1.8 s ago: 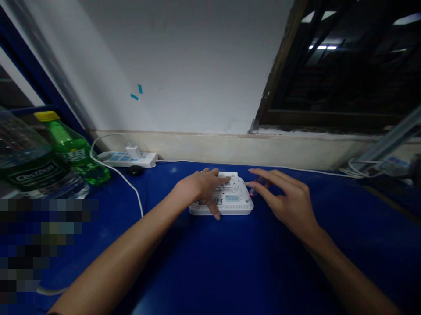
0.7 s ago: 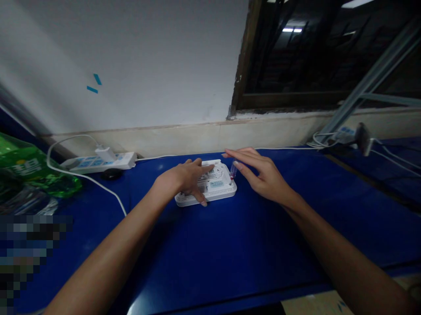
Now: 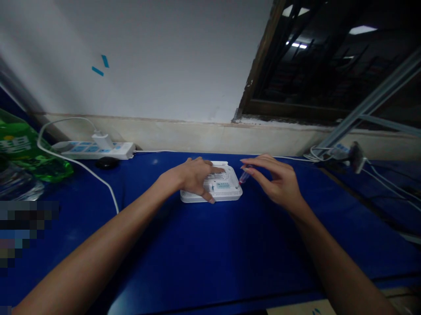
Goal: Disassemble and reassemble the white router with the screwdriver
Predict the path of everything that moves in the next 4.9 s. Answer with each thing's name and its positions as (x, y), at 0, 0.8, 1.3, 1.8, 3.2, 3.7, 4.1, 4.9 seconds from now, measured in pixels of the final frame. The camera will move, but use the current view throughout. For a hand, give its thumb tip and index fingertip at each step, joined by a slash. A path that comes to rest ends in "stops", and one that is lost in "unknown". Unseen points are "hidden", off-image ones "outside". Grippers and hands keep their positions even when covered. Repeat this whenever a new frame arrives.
screwdriver with clear purple handle: (243, 179) (251, 177) (252, 177) (250, 178) (249, 181) (249, 182) (245, 182) (244, 180)
right hand: (248, 171)/(241, 161) (257, 168)/(247, 154) (256, 168)/(250, 154) (255, 169)/(250, 157) (254, 172)/(246, 162) (251, 174)/(243, 165) (249, 174)/(242, 165) (249, 172)/(239, 159)

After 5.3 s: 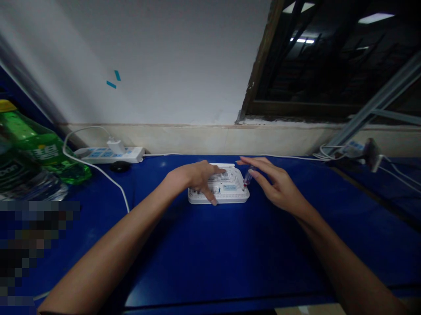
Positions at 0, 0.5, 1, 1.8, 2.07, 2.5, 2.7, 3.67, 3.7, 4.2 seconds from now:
right hand: (252, 174)/(240, 159) (247, 178)/(239, 160) (246, 179)/(239, 160) (248, 178)/(241, 169) (244, 177)/(246, 169) (249, 184)/(245, 172) (246, 185)/(245, 176) (250, 184)/(243, 184) (251, 182)/(245, 185) (251, 183)/(252, 186)

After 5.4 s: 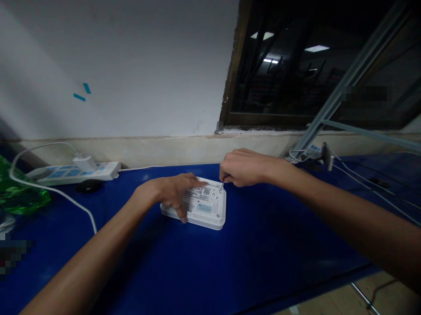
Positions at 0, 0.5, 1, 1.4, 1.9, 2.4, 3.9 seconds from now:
white router: (195, 202) (197, 199) (204, 199) (206, 197) stops
left hand: (183, 224)/(208, 184) (178, 215)/(200, 180) (200, 202)/(202, 177) (200, 211)/(204, 178) stops
right hand: (232, 177)/(229, 183) (221, 180)/(213, 180) (227, 177)/(219, 163) (228, 178)/(216, 165) (227, 178)/(216, 166) (222, 181)/(217, 175) (225, 180)/(214, 165)

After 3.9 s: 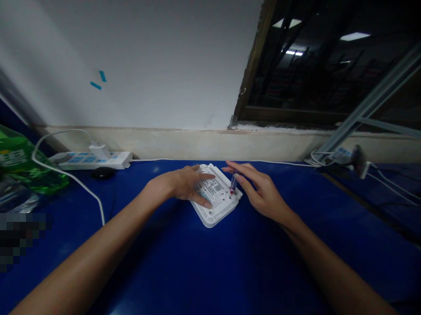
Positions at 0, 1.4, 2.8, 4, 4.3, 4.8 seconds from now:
screwdriver with clear purple handle: (233, 186) (234, 187) (234, 188) (242, 181) (247, 178) (247, 181)
left hand: (208, 210)/(214, 175) (209, 210)/(214, 175) (208, 209)/(214, 175) (206, 193)/(204, 162) (203, 192)/(204, 166) (204, 191)/(207, 162)
right hand: (238, 178)/(227, 162) (239, 178)/(228, 162) (238, 184)/(228, 164) (239, 184)/(238, 160) (242, 180)/(242, 157) (240, 182)/(238, 161)

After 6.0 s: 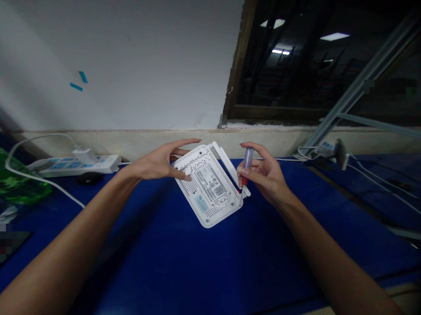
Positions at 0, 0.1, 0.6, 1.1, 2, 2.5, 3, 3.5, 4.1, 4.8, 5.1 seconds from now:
white router: (209, 185) (209, 184) (205, 185) (207, 184) (212, 185) (210, 185) (198, 200) (200, 203) (203, 197) stops
screwdriver with clear purple handle: (245, 173) (245, 173) (238, 174) (236, 173) (246, 169) (245, 167) (232, 178) (223, 189) (222, 192) (227, 188) (223, 189)
left hand: (191, 181)/(202, 141) (191, 181)/(202, 141) (190, 180)/(198, 142) (192, 180)/(201, 140) (201, 185)/(215, 133) (198, 181)/(211, 138) (184, 187)/(197, 165) (188, 229)/(213, 187) (195, 226)/(212, 178) (184, 231)/(212, 181) (183, 232)/(212, 180)
right hand: (240, 171)/(242, 145) (239, 171)/(242, 145) (232, 172)/(236, 149) (230, 174)/(239, 151) (241, 166)/(256, 146) (239, 166)/(253, 147) (228, 180)/(233, 159) (219, 197)/(221, 174) (224, 187)/(216, 179) (219, 190)/(213, 171) (222, 189)/(212, 173)

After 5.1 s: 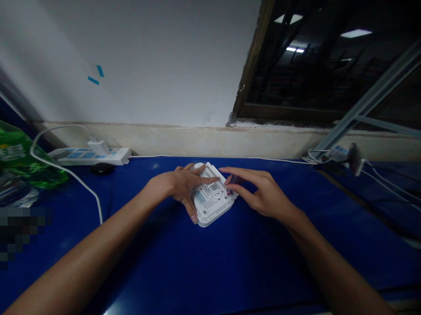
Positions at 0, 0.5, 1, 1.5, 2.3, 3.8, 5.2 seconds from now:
left hand: (190, 225)/(219, 178) (191, 225)/(218, 178) (191, 223)/(219, 177) (189, 222)/(218, 177) (201, 225)/(224, 184) stops
right hand: (231, 186)/(221, 170) (227, 188)/(221, 172) (226, 189)/(221, 169) (229, 185)/(220, 167) (231, 188)/(225, 170) (230, 185)/(227, 177) (233, 186)/(232, 189)

